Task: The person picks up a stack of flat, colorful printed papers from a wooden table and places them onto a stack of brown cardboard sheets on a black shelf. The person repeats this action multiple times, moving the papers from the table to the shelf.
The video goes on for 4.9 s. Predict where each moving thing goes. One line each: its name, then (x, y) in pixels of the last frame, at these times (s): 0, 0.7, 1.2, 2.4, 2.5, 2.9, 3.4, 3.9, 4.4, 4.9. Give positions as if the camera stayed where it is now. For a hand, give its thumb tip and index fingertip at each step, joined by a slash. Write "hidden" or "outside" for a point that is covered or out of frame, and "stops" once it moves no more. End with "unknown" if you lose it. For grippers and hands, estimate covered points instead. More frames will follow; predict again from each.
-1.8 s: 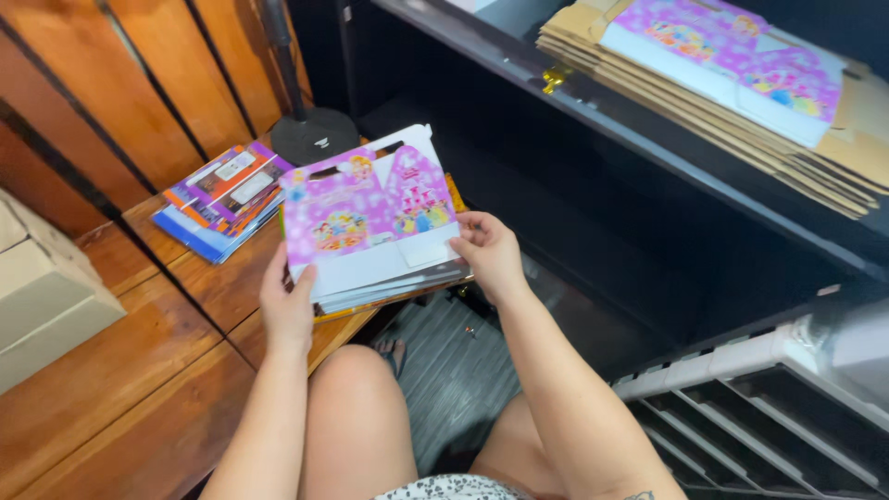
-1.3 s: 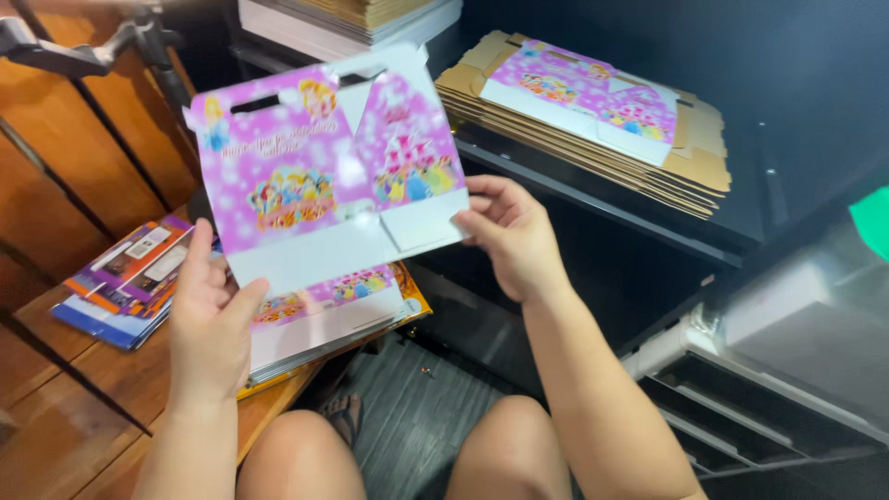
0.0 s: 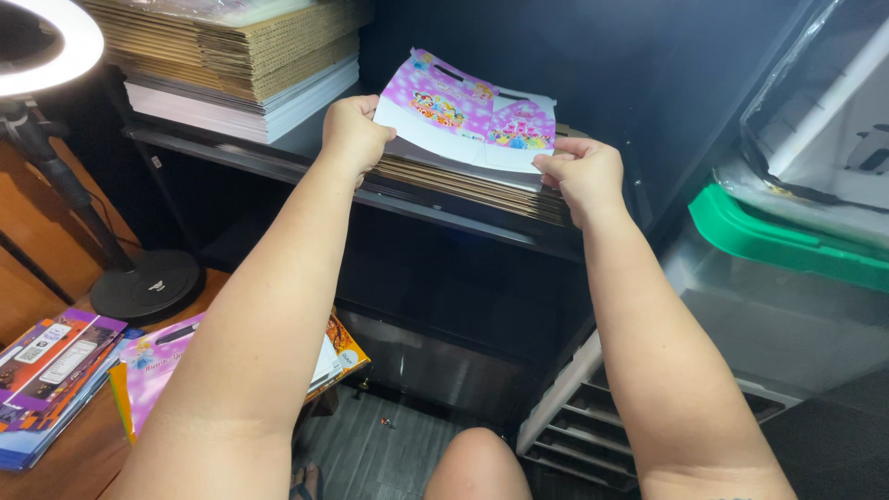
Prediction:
flat pink princess-print paper box: (467, 115) (463, 137) (466, 140) (466, 140) (466, 142) (461, 149) stops
flat pink princess-print paper box: (174, 358) (174, 358) (174, 358) (174, 358) (174, 358) (174, 358) (174, 358) (174, 358) (174, 358) (198, 380)
left hand: (397, 135)/(391, 103) (388, 144)/(383, 129) (389, 153)/(387, 142) (392, 151)/(390, 144) (393, 153)/(388, 137) (440, 437)/(432, 431) outside outside outside/(285, 493) (153, 426)/(125, 420)
right hand: (533, 158)/(549, 143) (533, 173)/(540, 162) (537, 179)/(539, 169) (527, 178)/(533, 183) (526, 178)/(534, 184) (535, 146)/(543, 152) (523, 150)/(521, 146) (471, 203)/(468, 205) (354, 287)/(355, 287) (311, 353)/(321, 330)

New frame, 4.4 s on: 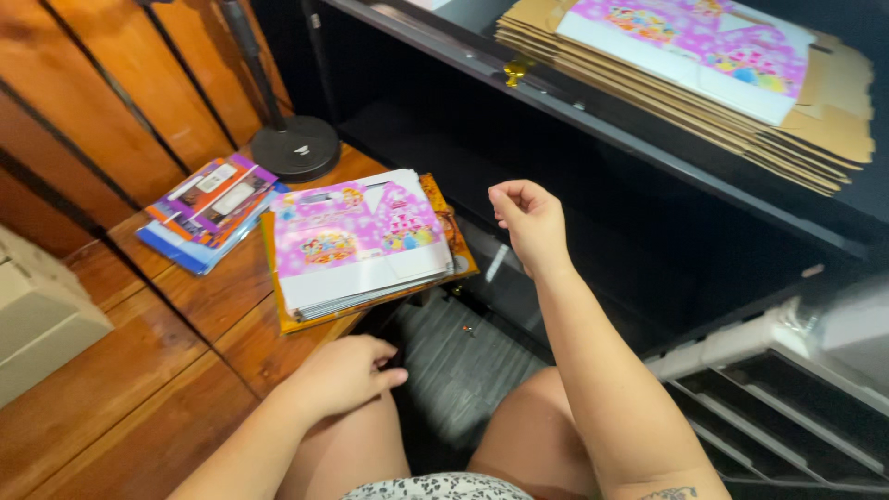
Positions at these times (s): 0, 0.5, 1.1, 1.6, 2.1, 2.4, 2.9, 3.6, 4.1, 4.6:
left hand: (401, 376)/(388, 361) (295, 270)/(276, 258) (307, 270)/(277, 255) (310, 274)/(279, 256) (311, 274)/(280, 256) (313, 274)/(280, 257) (313, 274)/(281, 257) (312, 271)/(282, 258) (305, 262)/(284, 247) (296, 270)/(280, 247)
right hand: (492, 192)/(492, 192) (429, 247)/(442, 228) (407, 256)/(445, 219) (406, 256)/(444, 219) (406, 256)/(443, 219) (406, 256)/(443, 220) (406, 257)/(443, 220) (405, 254)/(442, 218) (431, 251)/(447, 226) (441, 255)/(435, 220)

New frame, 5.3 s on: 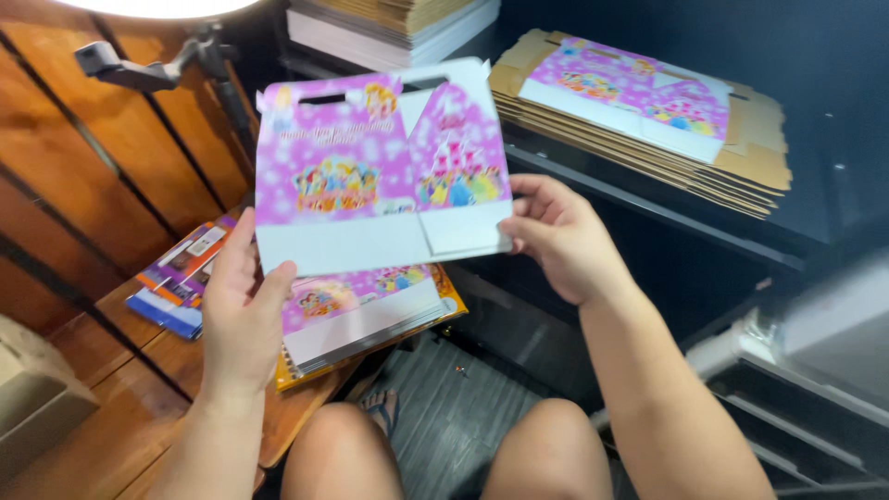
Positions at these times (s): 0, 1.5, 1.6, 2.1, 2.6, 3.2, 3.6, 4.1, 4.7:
flat pink princess-print paper box: (381, 169) (619, 83) (618, 86) stops
left hand: (289, 267)/(245, 212) (523, 95)/(517, 83) (523, 96)/(519, 84) (523, 102)/(522, 90) (523, 103)/(520, 94) (524, 103)/(520, 94) (526, 103)/(524, 92) (487, 74)/(501, 62) (507, 84)/(530, 82)
right hand: (497, 227)/(496, 186) (693, 124)/(712, 105) (692, 126)/(713, 108) (696, 139)/(709, 121) (697, 145)/(708, 127) (706, 134)/(709, 128) (704, 138)/(706, 131) (759, 140)/(749, 132) (750, 146)/(739, 139)

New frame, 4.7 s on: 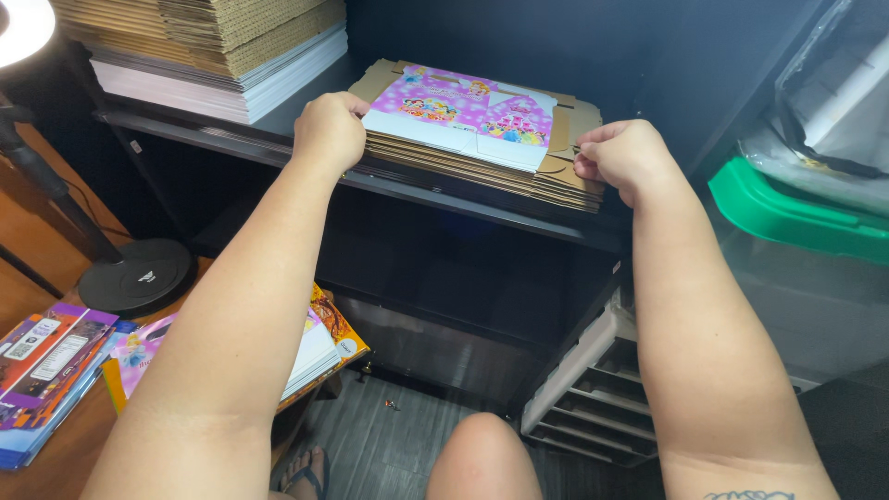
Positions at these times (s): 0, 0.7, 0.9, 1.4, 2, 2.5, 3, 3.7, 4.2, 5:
left hand: (351, 118)/(377, 113) (349, 122)/(368, 118) (351, 123)/(368, 117) (360, 125)/(372, 120) (358, 124)/(374, 126) (356, 125)/(375, 130) (378, 133)/(374, 121) (382, 136)/(370, 120) (380, 137)/(371, 124) (364, 131)/(348, 110)
right hand: (585, 151)/(577, 146) (565, 152)/(567, 138) (560, 152)/(575, 131) (573, 159)/(596, 120) (564, 151)/(559, 139) (553, 156)/(551, 136) (535, 166)/(551, 131) (523, 180)/(546, 141) (521, 174)/(547, 135) (525, 152)/(557, 126)

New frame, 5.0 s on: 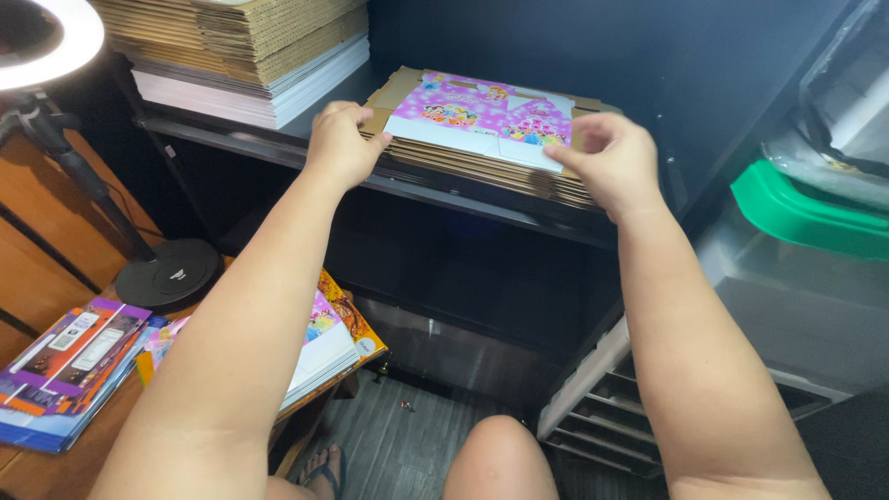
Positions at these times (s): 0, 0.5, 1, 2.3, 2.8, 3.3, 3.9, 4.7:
flat pink princess-print paper box: (317, 333) (317, 333) (317, 333) (317, 333) (317, 333) (317, 333) (242, 355) (237, 356)
left hand: (384, 135)/(369, 115) (286, 288)/(276, 266) (252, 372)/(245, 360) (251, 371)/(239, 355) (251, 372)/(239, 355) (249, 374)/(237, 357) (196, 413)/(165, 401) (181, 411)/(153, 397)
right hand: (542, 154)/(574, 128) (461, 194)/(467, 187) (334, 325)/(333, 314) (314, 357)/(313, 337) (312, 359)/(312, 338) (314, 357)/(315, 336) (340, 344)/(346, 319) (339, 344)/(344, 318)

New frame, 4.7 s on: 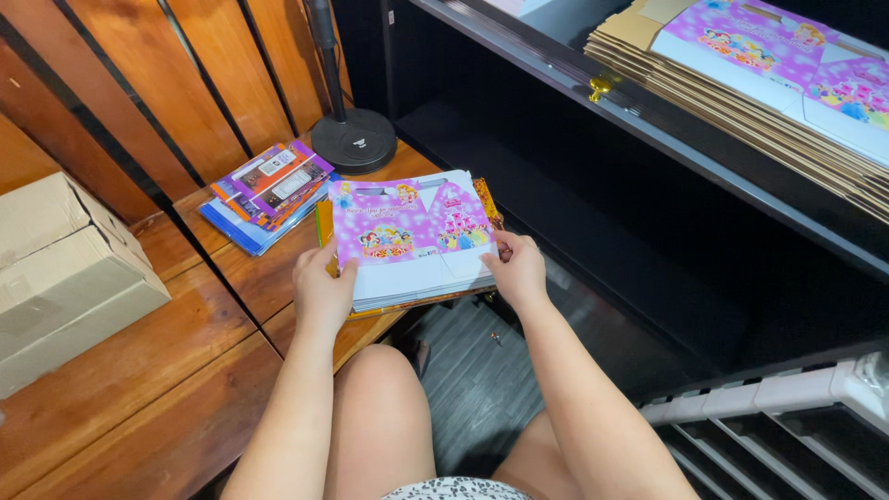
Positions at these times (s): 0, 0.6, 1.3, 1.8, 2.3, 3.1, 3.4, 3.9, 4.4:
flat pink princess-print paper box: (413, 235) (416, 228) (523, 113) (810, 14) (809, 33) (778, 60) stops
left hand: (353, 262)/(333, 242) (354, 256)/(332, 230) (395, 194)/(381, 140) (646, 33)/(634, 11) (684, 13)/outside (661, 54)/(660, 28) (656, 55)/(662, 34) (655, 57)/(661, 44) (648, 51)/(657, 39)
right hand: (485, 258)/(496, 237) (486, 251)/(492, 228) (667, 198)/(681, 149) outside outside outside outside outside outside

